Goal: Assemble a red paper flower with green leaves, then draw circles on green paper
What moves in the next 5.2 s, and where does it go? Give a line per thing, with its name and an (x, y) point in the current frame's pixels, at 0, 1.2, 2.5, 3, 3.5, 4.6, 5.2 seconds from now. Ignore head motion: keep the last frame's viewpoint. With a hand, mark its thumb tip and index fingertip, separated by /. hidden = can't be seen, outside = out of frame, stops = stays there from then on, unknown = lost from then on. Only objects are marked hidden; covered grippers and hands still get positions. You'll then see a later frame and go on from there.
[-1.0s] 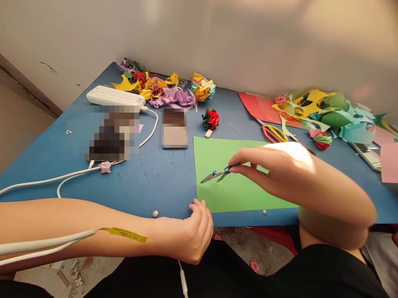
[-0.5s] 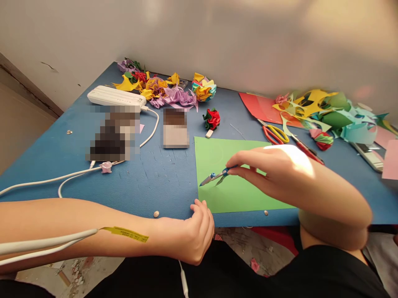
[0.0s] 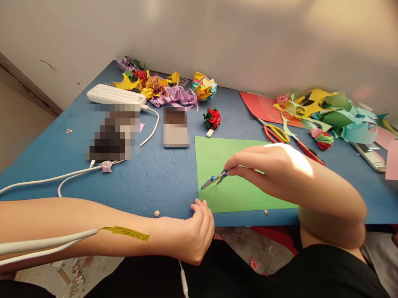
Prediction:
blue and silver drawing compass: (216, 179) (227, 170) (216, 196) (238, 190) hidden (249, 142) (245, 137)
left hand: (211, 235)/(212, 214) (211, 244)/(209, 223) (213, 243)/(209, 223) (212, 242)/(209, 223) (213, 241)/(210, 223) (214, 214)/(217, 202) (211, 208)/(215, 199)
right hand: (238, 169)/(230, 171) (244, 165)/(256, 172) (238, 207)/(255, 227) (265, 184)/(267, 193) unknown

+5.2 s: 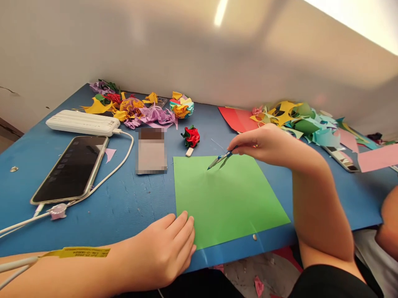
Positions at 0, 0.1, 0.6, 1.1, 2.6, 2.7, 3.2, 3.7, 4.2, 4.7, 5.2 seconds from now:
blue and silver drawing compass: (221, 161) (221, 161) (219, 160) (221, 156) (237, 173) (237, 170) (229, 156) (224, 158) (232, 157) stops
right hand: (240, 149)/(230, 153) (239, 150)/(230, 155) (237, 147)/(227, 153) (237, 143)/(234, 148) (247, 163)/(262, 166) (250, 160)/(261, 163) (254, 149)/(240, 151) (238, 148)/(236, 152) (245, 147)/(250, 151) (246, 148)/(251, 152) (248, 149)/(253, 154)

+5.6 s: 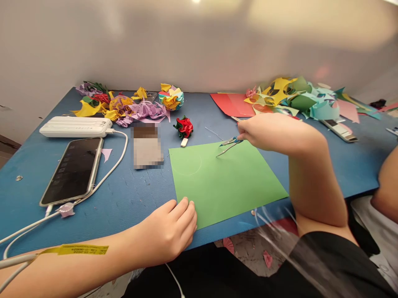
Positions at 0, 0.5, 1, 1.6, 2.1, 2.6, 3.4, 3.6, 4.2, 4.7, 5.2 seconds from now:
blue and silver drawing compass: (229, 145) (231, 151) (216, 152) (212, 144) (211, 154) (225, 154) (234, 184) (236, 181) (228, 184) stops
right hand: (242, 137)/(253, 141) (248, 142)/(252, 151) (214, 138)/(233, 144) (216, 121)/(226, 129) (212, 145)/(232, 148) (217, 143)/(237, 146) (270, 176)/(259, 178) (266, 178)/(256, 175) (250, 179)/(242, 177) stops

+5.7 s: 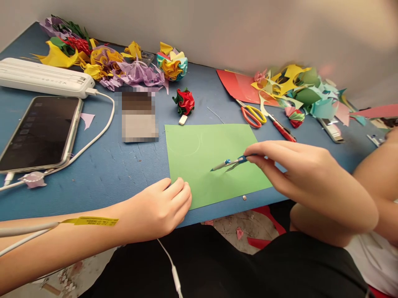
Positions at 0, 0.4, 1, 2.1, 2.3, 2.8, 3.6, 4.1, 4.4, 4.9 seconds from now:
blue and silver drawing compass: (230, 164) (238, 156) (233, 157) (228, 173) (227, 173) (225, 167) (226, 161) (231, 156) (237, 156) (245, 177)
right hand: (257, 160)/(248, 157) (259, 153)/(253, 152) (256, 152)/(248, 152) (255, 159)/(239, 162) (255, 158)/(239, 161) (245, 156)/(241, 155) (246, 151)/(247, 152) (251, 146)/(256, 151) (258, 148)/(263, 153) (256, 164)/(274, 172)

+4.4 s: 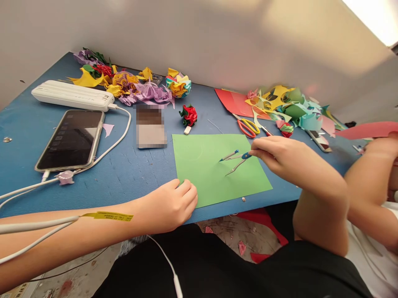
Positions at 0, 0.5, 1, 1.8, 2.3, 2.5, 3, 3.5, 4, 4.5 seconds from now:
blue and silver drawing compass: (236, 159) (244, 176) (230, 179) (240, 163) (227, 172) (233, 177) (256, 138) (249, 137) (232, 121) (236, 111)
left hand: (188, 205)/(194, 195) (188, 206)/(194, 196) (189, 205)/(194, 196) (187, 206)/(193, 196) (187, 205)/(193, 195) (187, 205)/(194, 196) (186, 208)/(193, 200) (194, 205)/(204, 189) stops
right hand: (253, 152)/(257, 156) (252, 165)/(267, 171) (245, 179)/(265, 187) (258, 151)/(253, 156) (250, 178)/(238, 171) (252, 176)/(245, 169) (272, 129)/(273, 127) (259, 127)/(258, 126) (238, 103)/(236, 112) (248, 98)/(248, 102)

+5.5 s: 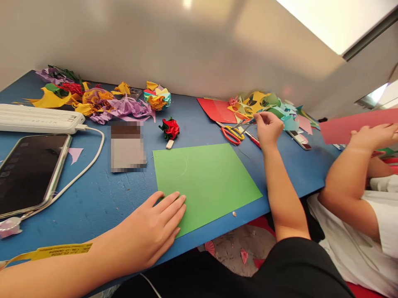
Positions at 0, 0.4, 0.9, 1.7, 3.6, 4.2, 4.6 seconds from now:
blue and silver drawing compass: (245, 124) (228, 140) (227, 149) (227, 145) hidden (230, 144) (224, 154)
right hand: (255, 114)/(255, 116) (237, 126)/(237, 127) (234, 136)/(234, 136) (235, 131)/(235, 134) unknown

